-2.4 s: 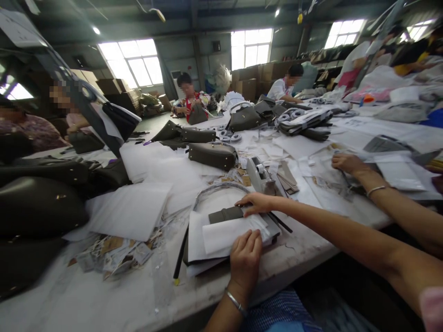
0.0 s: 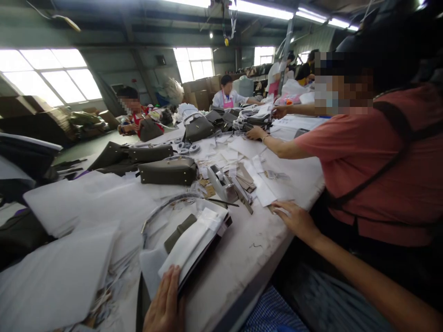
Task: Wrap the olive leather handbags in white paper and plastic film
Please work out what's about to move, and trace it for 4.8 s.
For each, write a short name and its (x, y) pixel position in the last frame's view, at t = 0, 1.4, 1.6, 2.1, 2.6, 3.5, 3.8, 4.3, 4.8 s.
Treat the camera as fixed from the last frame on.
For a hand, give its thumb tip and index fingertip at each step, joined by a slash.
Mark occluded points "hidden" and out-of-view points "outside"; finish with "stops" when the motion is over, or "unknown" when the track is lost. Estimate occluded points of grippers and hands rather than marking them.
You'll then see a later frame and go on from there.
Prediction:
olive handbag wrapped in white paper: (188, 247) (183, 244) (168, 245) (161, 240) (190, 265) (189, 272) (196, 268) (196, 273) (198, 267)
thin white wrapping strip: (263, 189) (255, 288) (237, 293) hidden hidden (139, 295) (147, 325) outside outside
left hand: (177, 292)/(175, 272) (172, 294)/(161, 277) (156, 295)/(132, 286) (146, 299)/(123, 289) (178, 315)/(189, 288) (188, 322)/(196, 292) (191, 324)/(192, 295) (189, 324)/(187, 297) (182, 322)/(184, 298)
right hand: (275, 210)/(270, 205) (248, 252)/(249, 229) (236, 296)/(222, 260) (177, 245)/(169, 245) (186, 256)/(184, 257) (167, 286)/(162, 291) (186, 301)/(168, 317) (194, 322)/outside (204, 331)/outside

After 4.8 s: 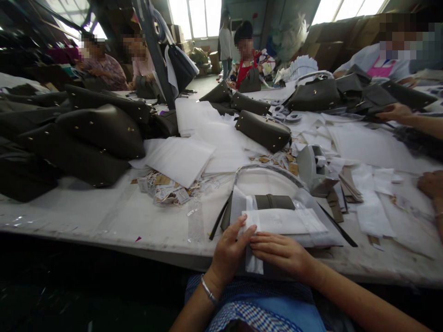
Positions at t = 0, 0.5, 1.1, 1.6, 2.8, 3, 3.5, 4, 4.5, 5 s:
thin white wrapping strip: (252, 238) (250, 213) (251, 208) (248, 213) (261, 265) (266, 273) (251, 221) (248, 221) (250, 216) (250, 214)
right hand: (266, 259)/(252, 256) (264, 235)/(252, 222) (260, 210)/(253, 199) (241, 200)/(244, 203) (274, 290)/(261, 287) (281, 290)/(264, 287) (261, 222)/(256, 225) (248, 217)/(253, 216) (323, 164)/(321, 162) unknown

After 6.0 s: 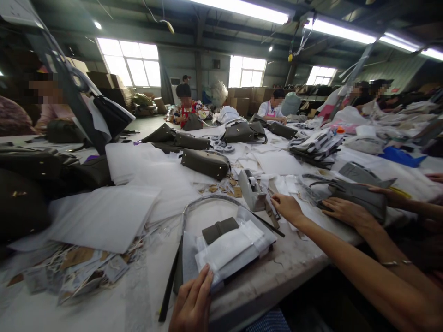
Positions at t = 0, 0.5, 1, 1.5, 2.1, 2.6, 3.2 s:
olive handbag wrapped in white paper: (226, 247) (225, 248) (225, 251) (218, 253) (226, 253) (226, 251) (227, 248)
right hand: (272, 200)/(271, 202) (272, 203)/(272, 207) (280, 212)/(277, 209) (222, 270)/(228, 266) (210, 265)/(211, 259) (210, 265)/(209, 259) (209, 263)/(203, 257)

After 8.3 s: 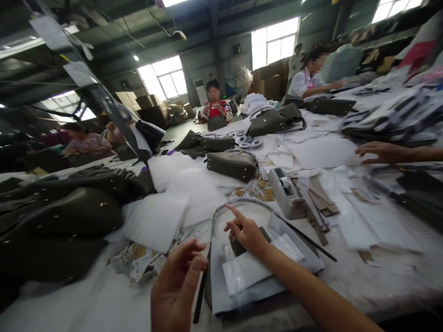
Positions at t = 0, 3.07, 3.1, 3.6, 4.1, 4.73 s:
olive handbag wrapped in white paper: (260, 267) hidden hidden hidden (245, 248) (247, 264)
coiled strap wrapped in white paper: hidden (260, 139) (263, 141) outside (287, 253) (241, 248)
right hand: (226, 223)/(224, 205) (262, 147)/(263, 147) (264, 150)/(266, 149) outside (294, 274)/(278, 262) (238, 260)/(235, 240)

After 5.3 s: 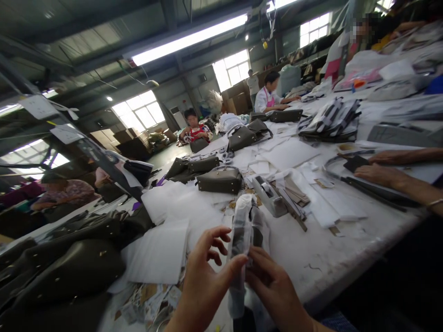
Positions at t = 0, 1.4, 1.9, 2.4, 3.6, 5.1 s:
olive handbag wrapped in white paper: (248, 254) (243, 227) hidden hidden (244, 237) (240, 240)
brown cardboard strip: hidden hidden hidden hidden (305, 221) (230, 214)
left hand: (240, 254)/(229, 232) (219, 214)/(215, 210) unknown
right hand: (242, 271)/(238, 252) (300, 190)/(296, 189) (295, 188)/(298, 187) (297, 187)/(300, 187) (318, 229)/(317, 229) (243, 220)/(235, 221)

